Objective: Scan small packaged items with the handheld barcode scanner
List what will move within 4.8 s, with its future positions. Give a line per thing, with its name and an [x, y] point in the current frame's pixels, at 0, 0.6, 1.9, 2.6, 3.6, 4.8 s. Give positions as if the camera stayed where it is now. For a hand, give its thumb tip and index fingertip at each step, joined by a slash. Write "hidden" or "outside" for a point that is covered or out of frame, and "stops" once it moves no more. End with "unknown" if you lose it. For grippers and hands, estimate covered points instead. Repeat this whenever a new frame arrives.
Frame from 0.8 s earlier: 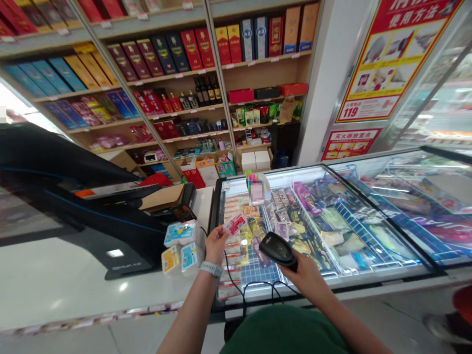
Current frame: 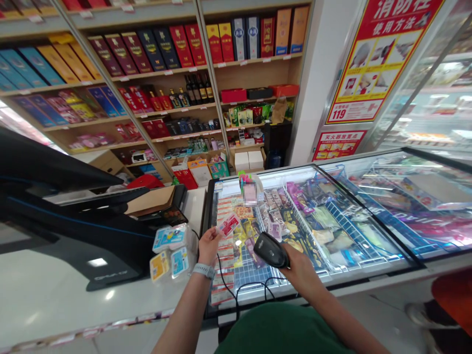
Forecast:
small clear box with red label: [229, 225] [232, 225] [233, 229] [232, 230] [232, 232] [236, 237]
left hand: [225, 232]/[220, 228] [226, 234]/[222, 230] [229, 238]/[224, 234] [229, 239]/[224, 235] [229, 241]/[223, 237] [237, 244]/[230, 242]

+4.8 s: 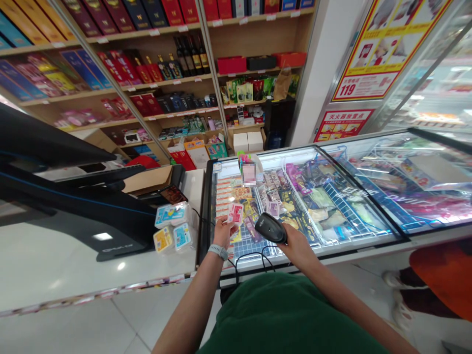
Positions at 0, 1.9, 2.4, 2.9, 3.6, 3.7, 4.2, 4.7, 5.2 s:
black handheld barcode scanner: [270, 229] [281, 231] [279, 231] [272, 233] [263, 234] stops
small clear box with red label: [235, 213] hidden [276, 208] stops
right hand: [281, 241]/[276, 230] [293, 245]/[287, 235] [290, 243]/[284, 234] [287, 244]/[280, 234] [277, 245]/[269, 233] [277, 246]/[268, 234] [279, 248]/[269, 235] [278, 246]/[269, 235] [277, 244]/[269, 234]

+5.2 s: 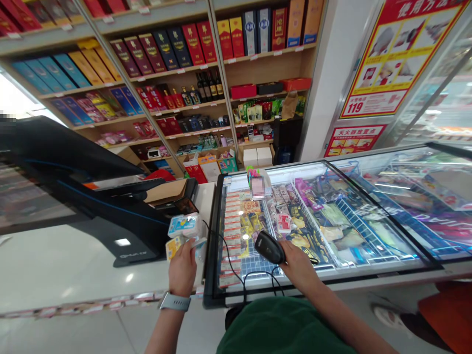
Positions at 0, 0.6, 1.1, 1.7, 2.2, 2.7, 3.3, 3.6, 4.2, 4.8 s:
small clear box with blue label: [198, 246] [212, 255] [211, 254] [220, 246] [225, 241] [227, 229] stops
left hand: [193, 248]/[195, 240] [209, 247]/[209, 241] [209, 245]/[211, 238] [209, 241]/[218, 237] [216, 241]/[221, 242] [226, 237]/[224, 233] stops

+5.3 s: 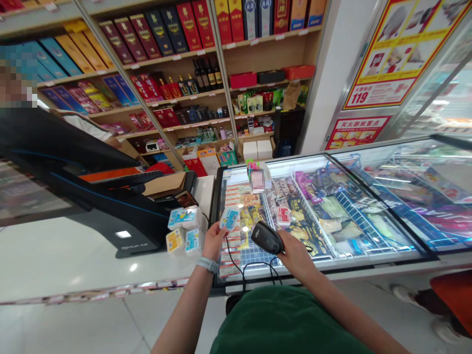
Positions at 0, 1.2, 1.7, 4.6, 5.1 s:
black handheld barcode scanner: [266, 238] [267, 238] [266, 237] [281, 237] [278, 238]
small clear box with blue label: [229, 219] [230, 217] [228, 217] hidden [283, 216]
right hand: [279, 249]/[272, 238] [281, 250]/[273, 239] [281, 248]/[272, 235] [292, 250]/[286, 239] [288, 249]/[284, 241]

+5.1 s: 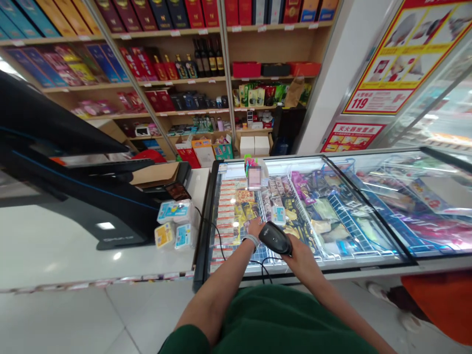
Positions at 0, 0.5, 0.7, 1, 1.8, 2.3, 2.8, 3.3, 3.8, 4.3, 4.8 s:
black handheld barcode scanner: [275, 239] [272, 238] [270, 239] [269, 240] [265, 243] [266, 244] [266, 243] [267, 240] [269, 240] [265, 238] [266, 238]
small clear box with blue label: [184, 236] [184, 236] [184, 236] [182, 234] [182, 233] [181, 227] [208, 236] [218, 233] [225, 226] [226, 217] [227, 216]
right hand: [285, 251]/[281, 243] [282, 251]/[278, 240] [280, 250]/[276, 239] [278, 251]/[274, 238] [275, 254]/[272, 243] [278, 256]/[272, 246] [278, 256]/[272, 246] [278, 253]/[273, 244] [279, 250]/[275, 241] [276, 248]/[269, 236] [277, 249]/[271, 238]

